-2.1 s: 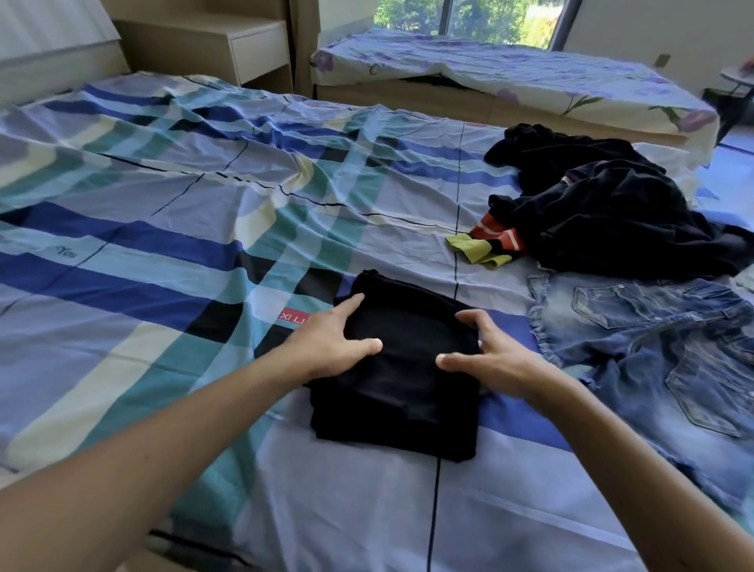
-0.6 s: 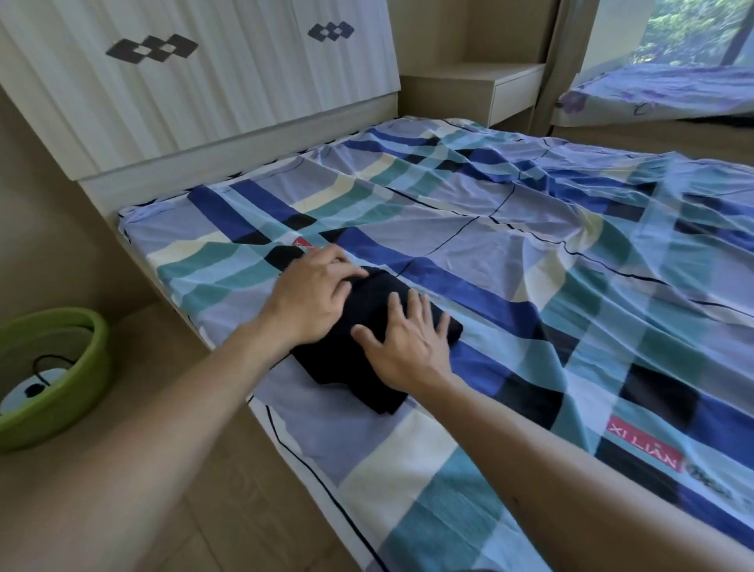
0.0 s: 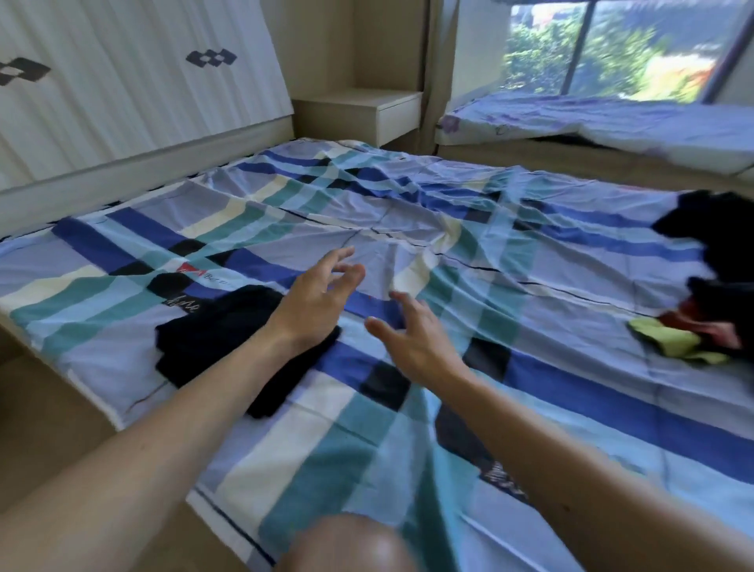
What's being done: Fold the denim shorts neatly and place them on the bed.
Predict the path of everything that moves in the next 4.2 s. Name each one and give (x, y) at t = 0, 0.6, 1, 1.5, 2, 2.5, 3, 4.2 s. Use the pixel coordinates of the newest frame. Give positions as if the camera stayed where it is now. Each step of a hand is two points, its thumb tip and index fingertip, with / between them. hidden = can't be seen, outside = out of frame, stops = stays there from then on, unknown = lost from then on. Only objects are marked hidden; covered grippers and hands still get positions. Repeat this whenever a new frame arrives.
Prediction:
left hand: (366, 265)/(358, 248) outside outside outside outside outside outside outside
right hand: (368, 319)/(390, 292) outside outside outside outside outside outside outside

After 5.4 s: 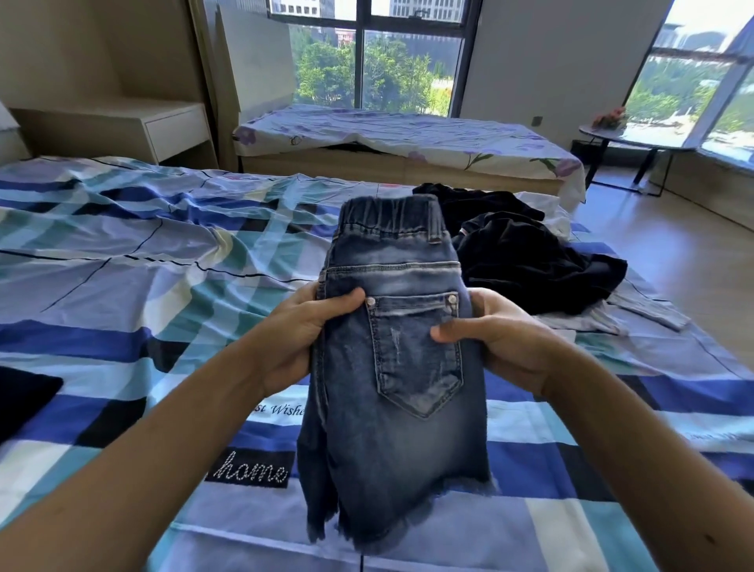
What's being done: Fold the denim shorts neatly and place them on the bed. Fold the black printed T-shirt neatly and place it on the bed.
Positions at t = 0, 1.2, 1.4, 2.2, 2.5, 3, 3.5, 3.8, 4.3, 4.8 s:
denim shorts: (397, 366) (411, 354) (419, 348) outside outside outside outside outside hidden hidden
left hand: (366, 297)/(378, 289) (382, 333)/(386, 333) (385, 353)/(385, 344) outside outside outside (115, 340)/(105, 301) (340, 314)/(329, 280) (417, 357)/(409, 324) (416, 361)/(409, 327)
right hand: (431, 346)/(414, 316) (445, 311)/(446, 298) (456, 302)/(446, 298) (57, 376)/(69, 337) outside outside (146, 346)/(180, 297) (386, 315)/(403, 281) (478, 332)/(477, 321) (459, 310)/(467, 297)

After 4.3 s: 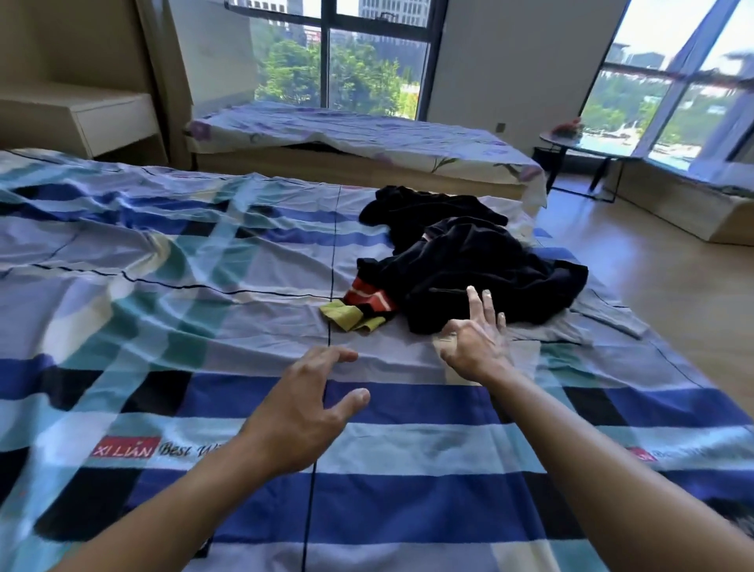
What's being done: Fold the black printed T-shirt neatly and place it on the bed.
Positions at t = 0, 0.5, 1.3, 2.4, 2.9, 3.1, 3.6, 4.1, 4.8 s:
black printed T-shirt: (477, 271) (478, 277) (365, 340) (338, 373) (301, 446) (304, 467) (314, 500) (339, 487) (307, 519)
left hand: (366, 385)/(360, 346) (365, 391)/(359, 349) (233, 314)/(242, 327) (239, 375)/(270, 331) (18, 322)/(17, 329) (180, 380)/(167, 385) (336, 500)/(344, 416) (316, 535)/(312, 493) (363, 476)/(399, 402)
right hand: (439, 347)/(439, 334) (417, 326)/(425, 312) (403, 458)/(389, 378) (345, 462)/(329, 375) (421, 533)/(444, 510) (405, 395)/(429, 385) (374, 473)/(347, 421) (478, 394)/(482, 375) (373, 435)/(373, 427)

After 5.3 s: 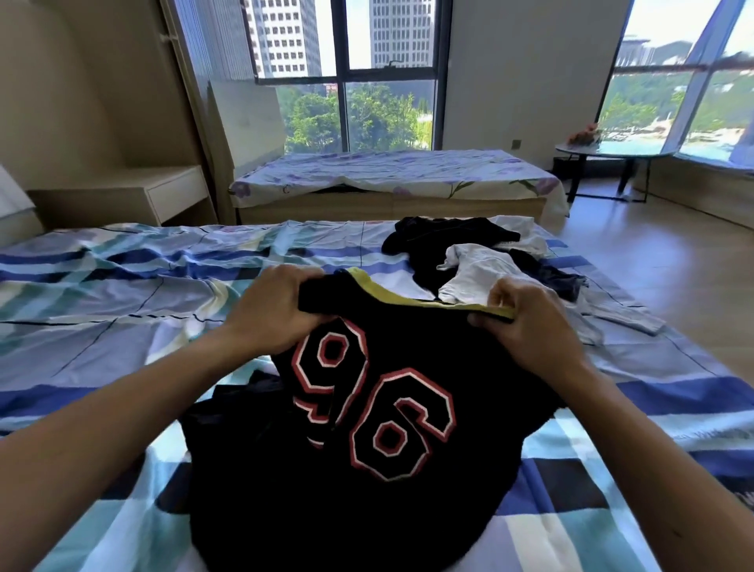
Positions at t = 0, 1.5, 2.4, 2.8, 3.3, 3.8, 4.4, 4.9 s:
black printed T-shirt: (359, 430) (315, 409) (315, 254) (311, 213) (306, 161) (323, 121) outside (343, 311)
left hand: (340, 312)/(330, 307) (395, 224)/(384, 232) outside outside outside outside unknown
right hand: (468, 317)/(494, 311) (333, 360)/(352, 384) (306, 151)/(315, 143) (277, 32)/(296, 24) (445, 16)/(422, 27) outside unknown

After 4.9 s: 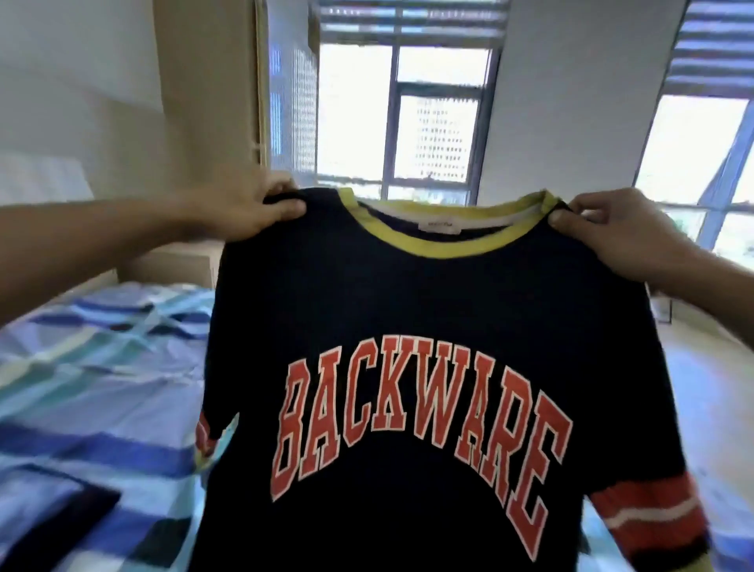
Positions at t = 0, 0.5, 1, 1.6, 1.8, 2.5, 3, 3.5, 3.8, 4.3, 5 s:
black printed T-shirt: (418, 425) (376, 489) (380, 534) (391, 523) (391, 524) (383, 518) (414, 530) (385, 537) (388, 537) (382, 542) (357, 532)
left hand: (304, 203)/(292, 213) (309, 355)/(303, 357) (441, 456)/(435, 430) (481, 496)/(467, 462) (485, 497)/(469, 466) (526, 510)/(522, 484) (509, 401)/(509, 412) (412, 433)/(408, 394) (428, 458)/(407, 425) (412, 473)/(404, 434) (237, 447)/(222, 454)
right hand: (546, 213)/(562, 241) (453, 371)/(469, 381) (498, 444)/(513, 451) (556, 468)/(544, 457) (591, 466)/(599, 444) (595, 484)/(617, 490) (518, 420)/(505, 385) (503, 453)/(492, 431) (475, 485)/(471, 453) (439, 452)/(448, 425) (278, 461)/(290, 429)

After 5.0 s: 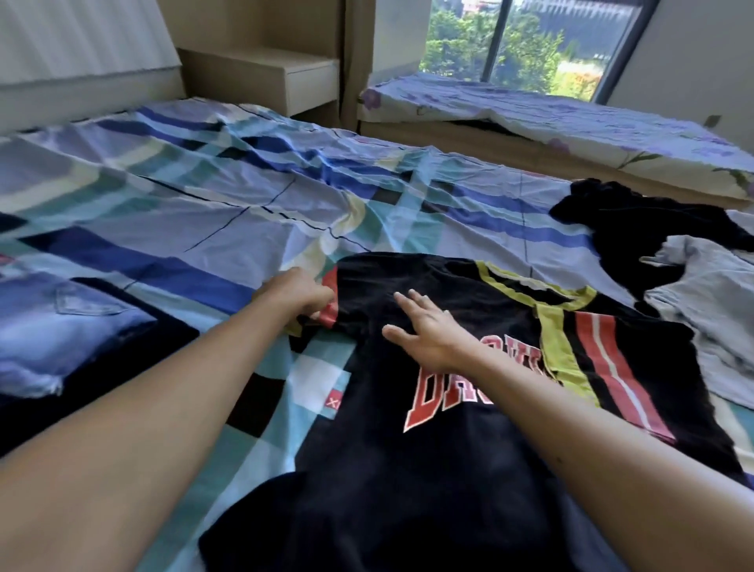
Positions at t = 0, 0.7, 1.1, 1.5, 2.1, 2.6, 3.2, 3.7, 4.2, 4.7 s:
black printed T-shirt: (483, 430) (487, 422) (487, 426) (484, 427) (480, 430) (473, 435) (498, 444) (498, 433) (527, 374) (533, 478)
left hand: (331, 298)/(313, 304) (322, 274)/(315, 296) (313, 267)/(311, 245) (297, 274)/(258, 265) (406, 244)/(415, 215) (438, 329)/(431, 291) (466, 303)/(463, 263) (458, 285)/(452, 269) (491, 188)/(482, 179) (430, 376)/(424, 375)
right hand: (383, 326)/(396, 289) (369, 348)/(383, 307) (369, 348)/(384, 306) (364, 308)/(380, 280) (428, 212)/(404, 237) (467, 329)/(505, 304) (598, 332)/(609, 272) (611, 332)/(623, 317) (663, 224)/(683, 222) (660, 421)/(645, 421)

